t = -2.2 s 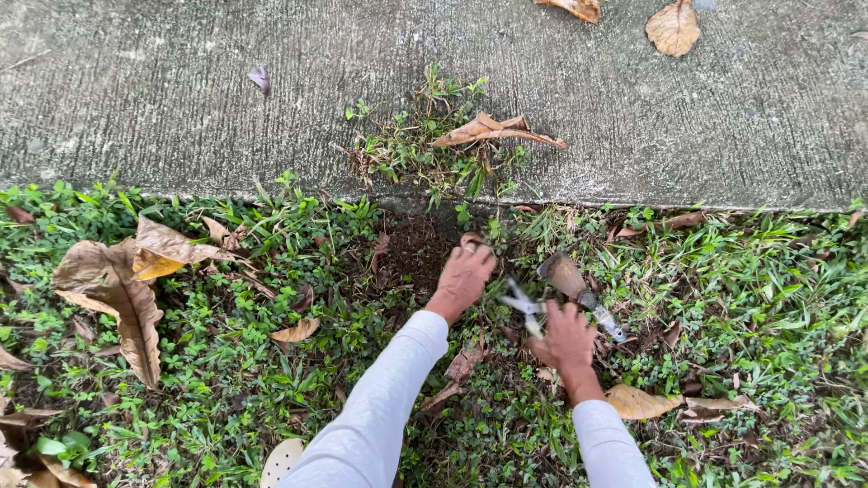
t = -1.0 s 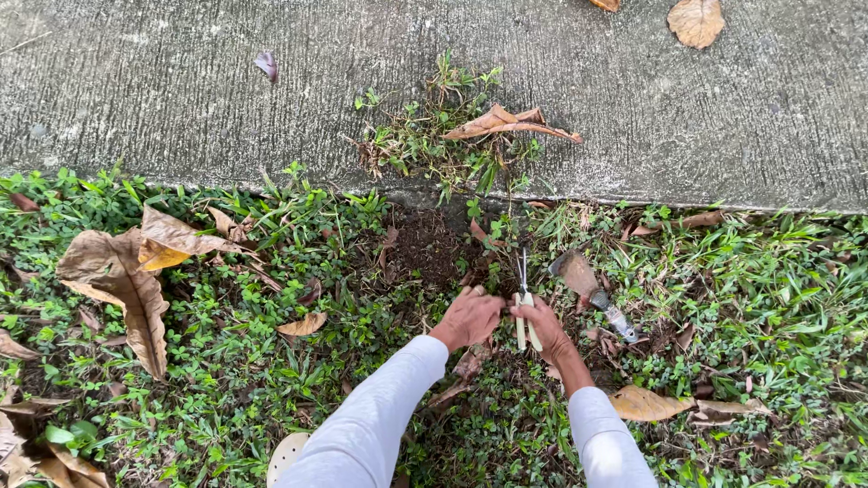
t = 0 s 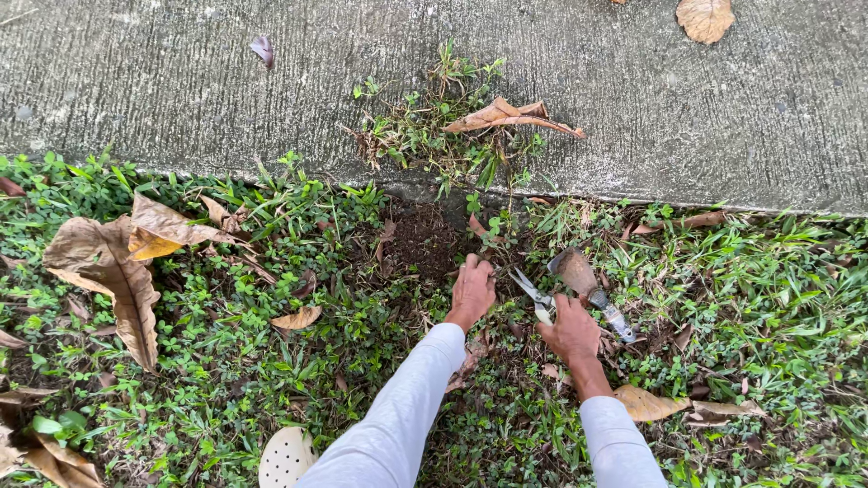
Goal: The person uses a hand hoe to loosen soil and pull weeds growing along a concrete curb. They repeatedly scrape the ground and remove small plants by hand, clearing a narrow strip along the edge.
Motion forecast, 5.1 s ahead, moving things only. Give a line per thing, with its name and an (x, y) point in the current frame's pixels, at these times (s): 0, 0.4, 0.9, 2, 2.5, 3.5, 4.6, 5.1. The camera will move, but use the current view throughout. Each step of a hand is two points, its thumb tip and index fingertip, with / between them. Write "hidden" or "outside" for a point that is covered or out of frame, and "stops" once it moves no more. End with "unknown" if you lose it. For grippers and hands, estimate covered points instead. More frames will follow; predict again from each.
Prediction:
white-handled garden shears: (541, 302) (545, 301) (546, 301) (527, 299) (516, 307) (548, 302) (564, 290) (567, 294)
left hand: (491, 282)/(489, 272) (505, 285)/(492, 268) (490, 271)/(488, 266) (498, 270)/(497, 268) (500, 268)/(497, 264) (507, 279)/(502, 277) (526, 256)/(530, 262) (515, 270)/(514, 271)
right hand: (542, 325)/(558, 306) (545, 326)/(564, 301) (547, 323)/(563, 301) (527, 322)/(546, 299) (514, 328)/(531, 304) (545, 330)/(565, 299) (553, 309)/(584, 291) (550, 312)/(586, 292)

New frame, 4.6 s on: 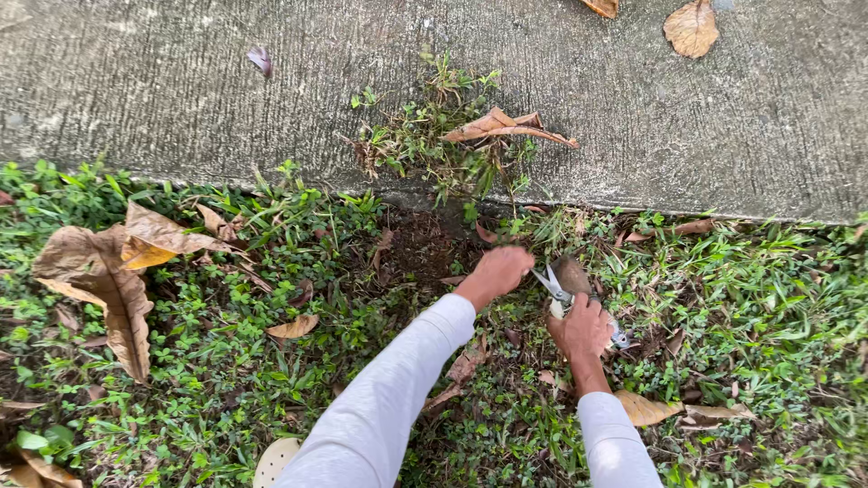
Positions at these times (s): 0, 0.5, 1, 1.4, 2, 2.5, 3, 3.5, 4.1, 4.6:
white-handled garden shears: (560, 297) (563, 301) (557, 306) (555, 315) (551, 318) (542, 311) (543, 306) (544, 304) (566, 306) (554, 313)
left hand: (523, 264)/(526, 269) (511, 277)/(511, 279) (508, 267)/(510, 272) (503, 268)/(507, 266) (518, 273)/(522, 277) (517, 271)/(511, 270) (516, 273)/(515, 272) (517, 239)/(517, 241) (511, 284)/(517, 279) (512, 275)/(520, 272)
right hand: (549, 317)/(580, 298) (546, 319)/(582, 300) (543, 329)/(574, 307) (540, 336)/(570, 310) (541, 342)/(566, 310) (532, 333)/(554, 312) (538, 328)/(560, 305) (538, 327)/(559, 309) (554, 331)/(584, 303) (544, 333)/(566, 310)

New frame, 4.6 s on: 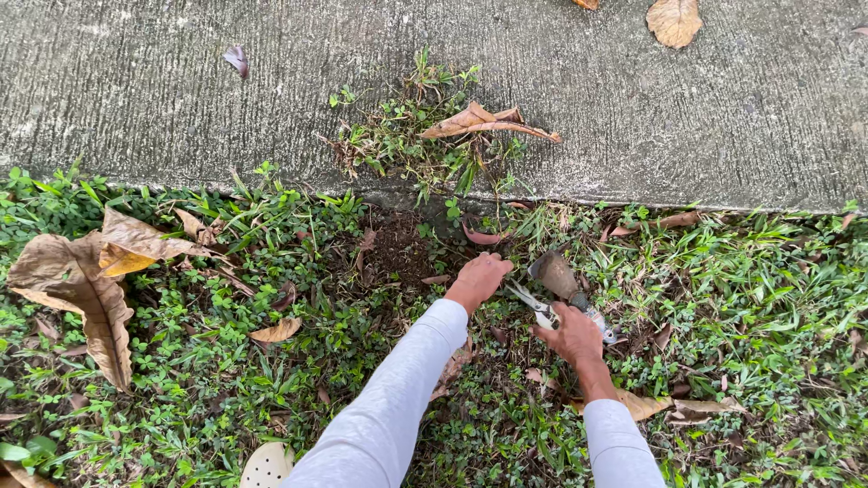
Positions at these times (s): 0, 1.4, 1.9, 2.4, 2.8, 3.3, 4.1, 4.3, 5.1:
white-handled garden shears: (540, 310) (535, 303) (519, 300) (521, 302) (523, 301) (518, 292) (575, 288) (556, 267) (566, 286)
long curled brown leaf: (483, 122) (483, 122) (483, 122) (483, 122) (483, 122) (483, 122) (483, 122) (483, 122) (462, 96)
left hand: (497, 274)/(505, 271) (497, 272)/(501, 265) (498, 264)/(494, 259) (490, 276)/(496, 275) (485, 275)/(492, 269) (486, 227)/(484, 214) (460, 186)/(475, 135) (488, 229)/(503, 201) (477, 183)/(476, 169)
right hand: (530, 331)/(552, 308) (527, 327)/(553, 299) (515, 322)/(535, 302) (516, 324)/(534, 298) (519, 322)/(536, 300) (499, 311)/(533, 291) (552, 302)/(590, 293) (538, 285)/(572, 276) (545, 302)/(582, 287)

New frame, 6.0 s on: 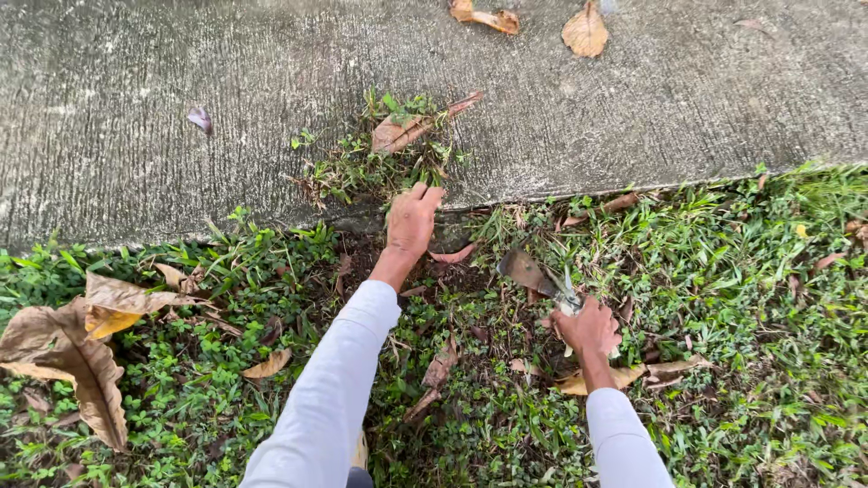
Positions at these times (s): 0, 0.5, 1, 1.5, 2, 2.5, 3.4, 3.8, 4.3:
white-handled garden shears: (570, 301) (603, 292) (593, 279) (600, 275) (600, 275) (600, 275) (600, 275) (594, 283) (560, 289)
rusty hand scraper: (537, 279) (537, 279) (537, 279) (591, 260) (563, 278) (554, 286) (569, 265) (555, 273) (555, 273)
left hand: (429, 203)/(437, 196) (475, 217)/(477, 210) (500, 308)/(501, 296) (507, 292)/(499, 294) (498, 288)/(506, 282) (500, 281)/(499, 276) (508, 304)/(519, 299) (509, 302)/(511, 299) (500, 290)/(502, 287)
right hand: (552, 314)/(589, 302) (566, 312)/(606, 292) (553, 303)/(573, 283) (576, 293)/(592, 288) (562, 308)/(568, 303) (558, 314)/(558, 321) (575, 281)/(564, 284) (567, 338)/(597, 299) (548, 336)/(565, 308)

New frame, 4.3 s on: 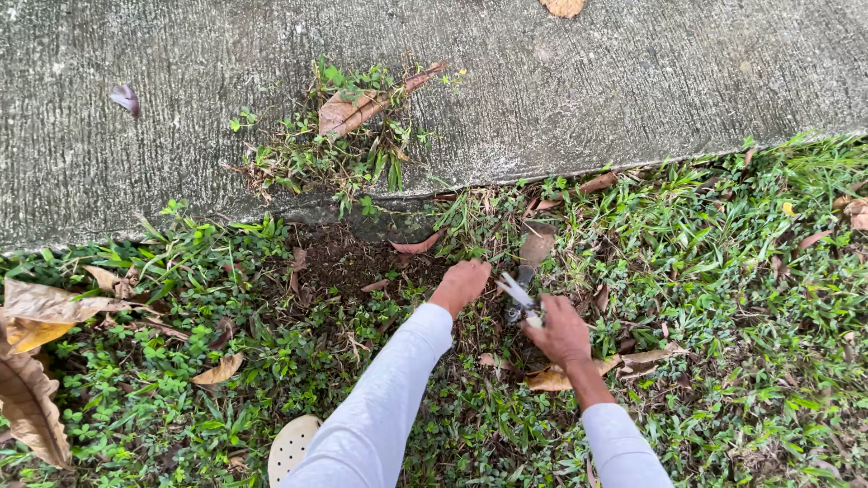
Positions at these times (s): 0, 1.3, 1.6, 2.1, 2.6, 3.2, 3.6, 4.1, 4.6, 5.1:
white-handled garden shears: (526, 305) (519, 303) (527, 311) (532, 311) (548, 292) (509, 289) (508, 289) (500, 295) (517, 292) (512, 294)
rusty hand scraper: (530, 266) (530, 266) (530, 266) (530, 266) (540, 251) stops
left hand: (477, 277)/(479, 274) (480, 278)/(483, 273) (470, 234)/(473, 234) (493, 277)/(502, 268) (478, 262)/(480, 252) (479, 262)/(476, 263) (482, 264)/(478, 264) (490, 279)/(479, 258) (471, 278)/(474, 272) (473, 269)/(476, 261)
right hand: (525, 327)/(544, 297) (511, 325)/(530, 307) (521, 330)/(538, 306) (525, 340)/(532, 286) (528, 320)/(562, 304) (502, 320)/(525, 300) (508, 318)/(531, 302) (507, 330)/(524, 303) (521, 324)/(540, 293) (512, 324)/(527, 301)

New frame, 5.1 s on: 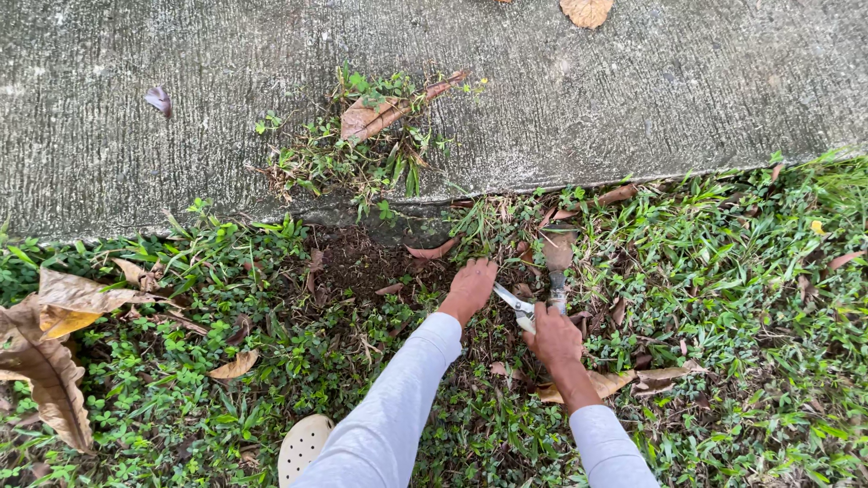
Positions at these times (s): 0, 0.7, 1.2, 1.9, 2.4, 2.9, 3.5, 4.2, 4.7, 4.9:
white-handled garden shears: (522, 309) (539, 308) (524, 305) (532, 311) (540, 304) (536, 300) (534, 297) (520, 300) (515, 304) (513, 307)
left hand: (486, 278)/(490, 270) (497, 279)/(495, 273) (497, 265)/(490, 263) (512, 222)/(506, 220) (476, 263)/(480, 258) (478, 260)/(484, 265) (492, 278)/(491, 275) stops
right hand: (524, 335)/(541, 313) (536, 332)/(561, 306) (521, 328)/(543, 310) (524, 331)/(552, 312) (534, 330)/(561, 298) (530, 328)/(556, 299) (525, 323)/(553, 297) (513, 326)/(537, 305) (512, 329)/(533, 307) (507, 329)/(532, 313)

